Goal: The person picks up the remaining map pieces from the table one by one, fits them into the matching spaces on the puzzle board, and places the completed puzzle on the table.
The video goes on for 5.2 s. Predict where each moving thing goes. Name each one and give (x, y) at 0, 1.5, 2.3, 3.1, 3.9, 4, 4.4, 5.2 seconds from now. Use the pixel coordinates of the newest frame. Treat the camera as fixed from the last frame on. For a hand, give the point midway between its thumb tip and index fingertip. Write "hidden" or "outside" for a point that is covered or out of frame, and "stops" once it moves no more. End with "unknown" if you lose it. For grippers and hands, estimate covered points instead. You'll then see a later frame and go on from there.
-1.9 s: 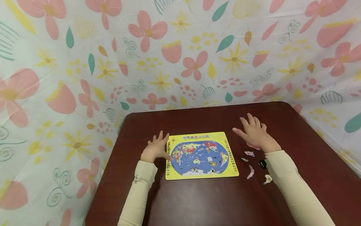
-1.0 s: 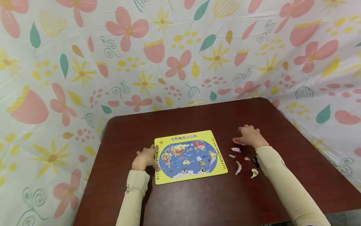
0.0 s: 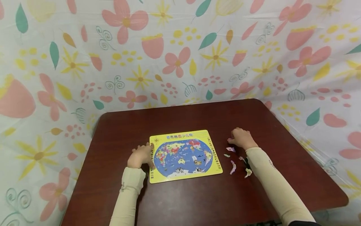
large dark pink map piece: (231, 140) (222, 137) (199, 141) (193, 143) (196, 145) stops
right hand: (237, 140) (228, 138) (203, 141) (197, 144) (203, 137) (207, 136) (221, 136) (235, 149)

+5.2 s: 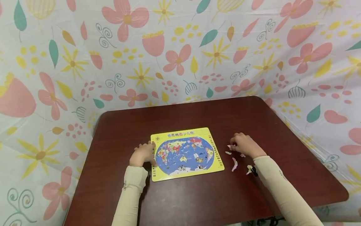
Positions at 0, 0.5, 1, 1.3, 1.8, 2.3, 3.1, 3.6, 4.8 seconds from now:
tapered light pink map piece: (230, 147) (230, 146) (231, 146) (230, 146) (230, 147) (222, 141) (199, 143) (197, 144) hidden
right hand: (235, 146) (235, 146) (236, 146) (237, 147) (238, 148) (231, 142) (207, 144) (204, 145) (213, 140)

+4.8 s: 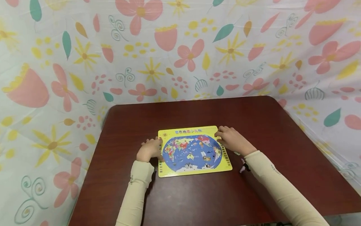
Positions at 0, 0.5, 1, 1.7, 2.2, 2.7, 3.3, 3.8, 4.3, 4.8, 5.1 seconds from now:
small green map piece: hidden hidden (236, 153) (234, 151) (221, 146) (214, 146) (208, 146) (209, 146) hidden hidden hidden
right hand: (222, 140) (235, 149) (241, 154) (241, 152) (230, 146) (220, 145) (213, 144) (213, 144) (214, 145) (231, 146) (237, 151)

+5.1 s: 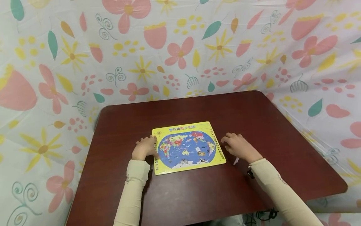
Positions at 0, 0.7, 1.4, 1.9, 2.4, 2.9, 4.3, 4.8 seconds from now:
long curved pink map piece: (236, 161) (237, 158) (233, 158) (236, 157) (237, 157) (236, 157) (212, 151) (211, 150)
right hand: (230, 144) (237, 159) (238, 161) (237, 161) (237, 159) (239, 159) (215, 153) (213, 152)

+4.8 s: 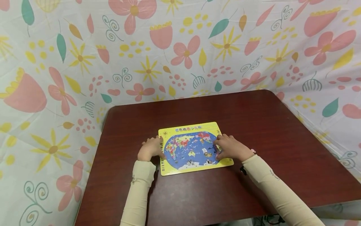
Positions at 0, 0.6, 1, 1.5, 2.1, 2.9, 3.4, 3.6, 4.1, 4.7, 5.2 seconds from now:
small pale pink map piece: (253, 151) (253, 151) (253, 151) (253, 151) (253, 151) (253, 151) (251, 151) (249, 149) (237, 145) (219, 142) (216, 144)
right hand: (220, 153) (220, 152) (222, 153) (241, 151) (253, 150) (258, 152) (257, 151) (254, 150) (242, 146) (224, 144) (221, 146)

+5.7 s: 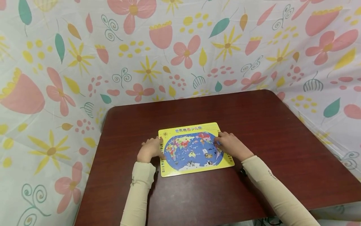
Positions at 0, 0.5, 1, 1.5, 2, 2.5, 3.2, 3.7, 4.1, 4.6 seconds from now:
pale yellow map piece: (261, 166) (261, 166) (261, 166) (261, 165) (261, 165) (261, 164) (246, 155) (233, 151) (226, 148) (221, 149)
right hand: (221, 146) (232, 147) (250, 150) (261, 163) (266, 168) (265, 167) (251, 158) (238, 153) (229, 152) (224, 152)

